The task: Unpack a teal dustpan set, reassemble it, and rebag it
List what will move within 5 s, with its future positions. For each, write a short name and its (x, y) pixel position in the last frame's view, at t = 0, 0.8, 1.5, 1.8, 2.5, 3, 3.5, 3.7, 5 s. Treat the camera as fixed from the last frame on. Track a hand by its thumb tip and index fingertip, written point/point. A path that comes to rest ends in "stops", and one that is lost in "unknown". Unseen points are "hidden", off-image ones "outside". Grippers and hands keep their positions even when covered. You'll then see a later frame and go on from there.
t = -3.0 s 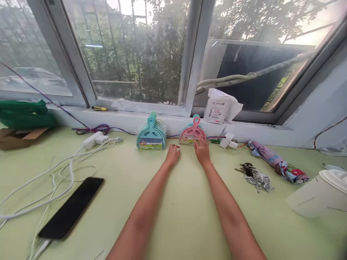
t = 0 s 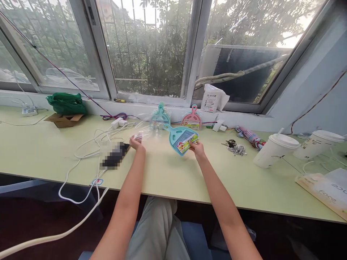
teal dustpan: (181, 138) (170, 140) (181, 145) (185, 145) (160, 131) (171, 151) (182, 152) (188, 152) (175, 141)
teal hand brush with blue bristles: (182, 137) (171, 140) (179, 146) (181, 146) (185, 147) (199, 154) (189, 151) (189, 151) (176, 142)
colorful paper label: (188, 143) (211, 142) (220, 154) (220, 154) (220, 154) (220, 154) (220, 154) (220, 154) (223, 158)
clear plastic bag: (145, 129) (125, 148) stops
left hand: (132, 137)/(135, 134) (163, 135)/(165, 138) (175, 140)/(178, 142) (177, 140)/(180, 139) (153, 134)/(153, 129) (162, 140)/(158, 145) (174, 149)/(171, 154) (181, 153)/(181, 151) (173, 143)/(171, 140)
right hand: (188, 141)/(191, 141) (211, 140)/(202, 145) (183, 141)/(183, 141) (184, 139)/(185, 142) (185, 139)/(188, 142) (193, 149)/(196, 149) (187, 146)/(188, 147) (184, 149)/(185, 149) (207, 145)/(210, 143)

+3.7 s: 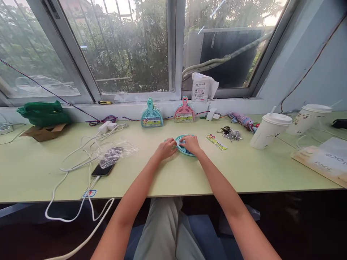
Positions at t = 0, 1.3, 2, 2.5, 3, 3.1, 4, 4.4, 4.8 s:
teal dustpan: (184, 146) (168, 137) (160, 136) (167, 136) (168, 136) (168, 135) (182, 132) (181, 134) (175, 141)
teal hand brush with blue bristles: (184, 144) (169, 137) (161, 136) (167, 135) (169, 135) (169, 135) (183, 131) (181, 134) (176, 140)
colorful paper label: (217, 142) (219, 145) (184, 139) (172, 139) (173, 139) (173, 139) (187, 133) (186, 135) (182, 139)
clear plastic bag: (116, 152) (116, 152) (116, 152) (116, 152) (116, 152) (116, 152) (153, 131) (151, 142) (146, 138)
left hand: (176, 148)/(176, 146) (167, 139)/(165, 136) (159, 138)/(157, 136) (167, 139)/(165, 136) (169, 141)/(166, 135) (169, 142)/(166, 135) (152, 141)/(159, 134) (159, 141)/(158, 144) (149, 143)/(152, 143)
right hand: (180, 143)/(180, 143) (202, 136)/(205, 133) (185, 139)/(183, 136) (168, 145)/(165, 139) (175, 138)/(178, 134) (175, 139)/(177, 135) (187, 135)/(191, 132) (187, 137)/(190, 132) (185, 140)/(185, 135)

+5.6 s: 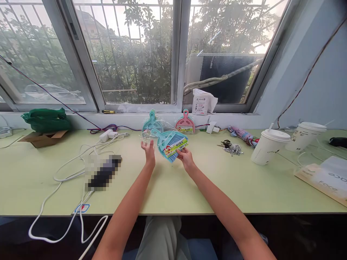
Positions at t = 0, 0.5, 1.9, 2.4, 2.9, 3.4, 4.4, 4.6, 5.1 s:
teal dustpan: (171, 144) (175, 138) (179, 140) (179, 139) (178, 139) (169, 148) (179, 136) stops
teal hand brush with blue bristles: (171, 143) (175, 137) (179, 139) (179, 138) (178, 138) (170, 144) (179, 136) stops
colorful paper label: (176, 147) (180, 144) (184, 147) (183, 146) (183, 146) (174, 147) (182, 144) stops
clear plastic bag: (155, 133) (165, 134) (170, 136) (172, 133) (175, 134) (162, 142) (171, 133) (175, 134) (176, 136)
left hand: (154, 141)/(145, 140) (171, 145)/(171, 141) unknown
right hand: (176, 150)/(178, 147) (178, 147)/(181, 144) (183, 146)/(184, 145) (182, 146)/(184, 145) (180, 147)/(182, 146) (172, 151)/(173, 149) (182, 145)/(183, 143) stops

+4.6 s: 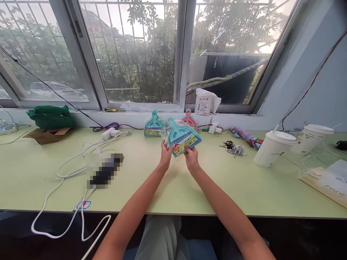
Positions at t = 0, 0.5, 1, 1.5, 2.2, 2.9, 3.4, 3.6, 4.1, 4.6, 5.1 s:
teal dustpan: (182, 136) (180, 137) (182, 134) (181, 136) (166, 139) (174, 145) (177, 145) (181, 141) (181, 138) (187, 125) (187, 122)
teal hand brush with blue bristles: (182, 136) (180, 136) (182, 134) (181, 135) (166, 139) (174, 145) (177, 144) (181, 141) (181, 138) (187, 125) (187, 122)
colorful paper label: (185, 144) (183, 145) (185, 143) (184, 143) (169, 145) (175, 151) (177, 152) (181, 149) (181, 147) (186, 133) (186, 130)
clear plastic bag: (177, 134) (179, 135) (181, 136) (180, 138) (168, 144) (173, 149) (176, 148) (181, 144) (181, 141) (187, 127) (187, 124)
left hand: (177, 143)/(171, 138) (178, 145)/(177, 142) (178, 146)/(174, 142) (177, 147)/(173, 142) (163, 147)/(159, 141) (166, 153)/(168, 150) (170, 151)/(167, 142) (175, 156)/(173, 142) (172, 148)/(168, 140) unknown
right hand: (185, 144)/(187, 143) (184, 144)/(185, 142) (185, 145)/(186, 141) (183, 145)/(185, 143) (187, 150)/(187, 139) (188, 147)/(184, 148) (185, 150)/(185, 149) (189, 148)/(189, 148) (191, 147)/(191, 145) (197, 133)/(196, 129) (197, 131)/(199, 123)

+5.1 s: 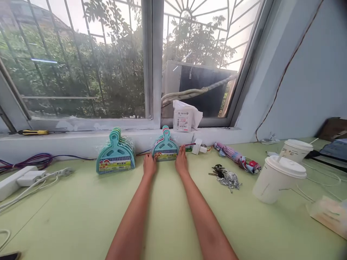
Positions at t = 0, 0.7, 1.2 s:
left hand: (156, 156)/(153, 154) (153, 154)/(148, 152) (134, 187)/(132, 178)
right hand: (179, 156)/(181, 145) (172, 155)/(171, 145) (171, 181)/(165, 171)

